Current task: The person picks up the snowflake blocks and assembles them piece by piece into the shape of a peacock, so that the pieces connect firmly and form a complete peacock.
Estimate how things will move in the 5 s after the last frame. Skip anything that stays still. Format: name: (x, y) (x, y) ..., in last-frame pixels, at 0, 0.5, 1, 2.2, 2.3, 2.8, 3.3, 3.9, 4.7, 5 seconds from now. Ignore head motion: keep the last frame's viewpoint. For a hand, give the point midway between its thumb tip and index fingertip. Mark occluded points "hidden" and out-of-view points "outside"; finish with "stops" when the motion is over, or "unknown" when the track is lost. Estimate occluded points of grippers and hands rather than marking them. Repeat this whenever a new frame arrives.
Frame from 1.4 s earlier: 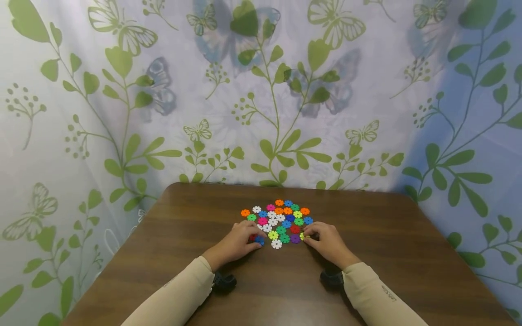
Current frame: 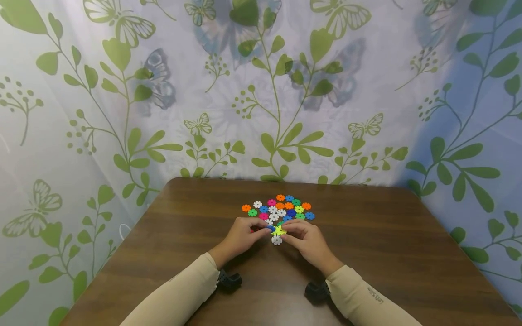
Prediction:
neon yellow snowflake block: (280, 231) (280, 231) (280, 229) (274, 230) (274, 231) (277, 232) (279, 234) (280, 238) (280, 241) (280, 242)
purple snowflake block: hidden hidden hidden (296, 236) (297, 233) (291, 231) (288, 230) (286, 231) (283, 233) (282, 235)
right hand: (285, 233) (285, 233) (286, 230) (298, 238) (298, 235) (293, 232) (292, 232) (290, 233) (287, 236) (287, 237)

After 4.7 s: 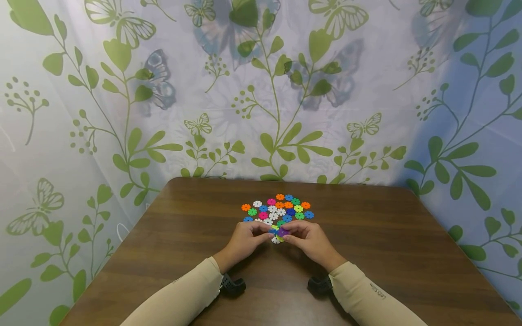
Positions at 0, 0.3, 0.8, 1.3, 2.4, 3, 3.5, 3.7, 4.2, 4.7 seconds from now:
light blue snowflake block: (274, 232) (274, 233) (274, 230) (267, 220) (268, 223) (270, 227) (274, 232) stops
neon yellow snowflake block: (279, 239) (279, 240) (276, 234) (272, 227) (273, 230) (273, 235) (275, 241) stops
purple snowflake block: (282, 232) (282, 234) (283, 230) (274, 221) (276, 225) (278, 231) (279, 237) (279, 238) stops
left hand: (278, 234) (279, 236) (278, 231) (270, 222) (272, 226) (274, 228) (277, 233) stops

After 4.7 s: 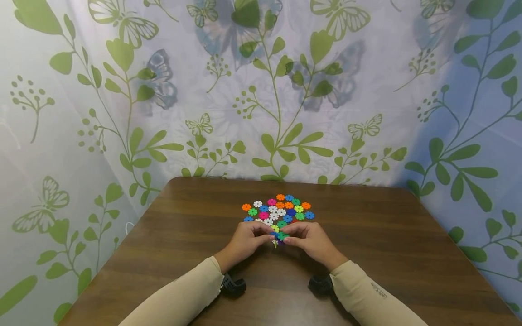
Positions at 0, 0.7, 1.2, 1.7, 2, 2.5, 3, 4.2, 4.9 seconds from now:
light blue snowflake block: (276, 235) (273, 226) (262, 216) (263, 218) (264, 218) (265, 220) (269, 223) (275, 231) (263, 217)
neon yellow snowflake block: (275, 244) (275, 236) (265, 224) (265, 227) (267, 228) (268, 230) (268, 232) (271, 239) (265, 224)
purple snowflake block: (280, 242) hidden hidden (272, 225) hidden hidden hidden hidden hidden
green snowflake block: (281, 235) (281, 226) (268, 217) (270, 219) (272, 218) (273, 221) (277, 226) hidden (272, 219)
white snowflake block: (276, 239) (276, 239) (276, 239) (284, 241) (283, 242) (284, 241) (288, 222) (281, 231) (269, 214)
left hand: (279, 235) (276, 228) (265, 220) (267, 219) (267, 220) (270, 222) (273, 225) (278, 231) (266, 218)
right hand: (287, 235) (286, 229) (283, 244) (288, 245) (290, 245) (289, 243) (291, 225) (285, 232) (285, 239)

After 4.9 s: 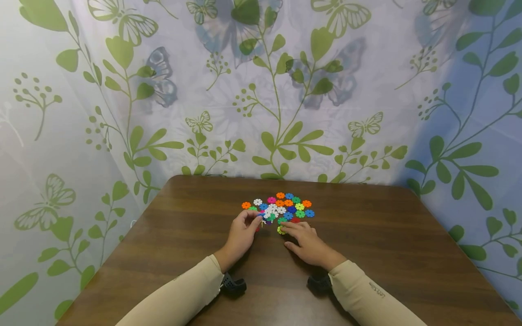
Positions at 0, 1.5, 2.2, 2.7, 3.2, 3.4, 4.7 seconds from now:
light blue snowflake block: (263, 216) (268, 223) (274, 230) hidden hidden hidden hidden
neon yellow snowflake block: (264, 222) hidden hidden hidden hidden (270, 232) (269, 223)
green snowflake block: (272, 217) (276, 228) (278, 238) (278, 238) (278, 238) (279, 232) (269, 213)
white snowflake block: (269, 212) (274, 223) (279, 235) (279, 236) (279, 229) (279, 225) (264, 213)
neon yellow snowflake block: (281, 230) (296, 223) (282, 227) (281, 231) (281, 231) (278, 222) (258, 215)
left hand: (265, 217) (271, 225) (277, 230) (278, 233) (280, 233) (276, 226) (268, 219)
right hand: (285, 237) (296, 224) (286, 229) (284, 232) (284, 231) (288, 221) (302, 231)

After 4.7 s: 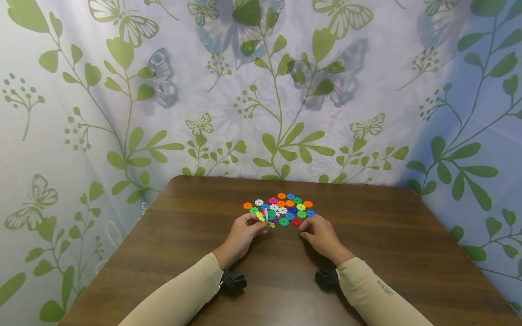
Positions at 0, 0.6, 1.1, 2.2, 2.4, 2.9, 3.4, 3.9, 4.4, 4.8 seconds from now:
brown snowflake block: (302, 231) (293, 229) (288, 230) (282, 226) (282, 227) (282, 228) (281, 227) stops
right hand: (304, 233) (294, 229) (292, 230) (289, 228) (289, 228) (289, 229) (287, 228) (298, 226) (309, 223) (312, 224)

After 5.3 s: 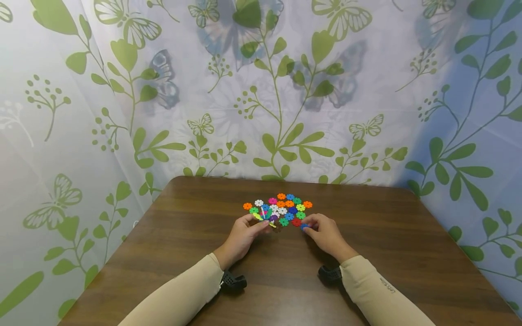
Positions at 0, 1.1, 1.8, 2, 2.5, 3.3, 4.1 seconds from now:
neon yellow snowflake block: (272, 225) (276, 233) stops
purple snowflake block: (273, 219) (278, 226) stops
green snowflake block: (268, 214) (274, 220) (274, 223) (274, 223) (273, 224) (272, 218) (274, 219)
brown snowflake block: (277, 229) (281, 235) stops
light blue snowflake block: (305, 226) (286, 222) stops
right hand: (307, 227) (292, 224) (290, 226) (289, 226) (288, 227) (300, 216) (318, 202)

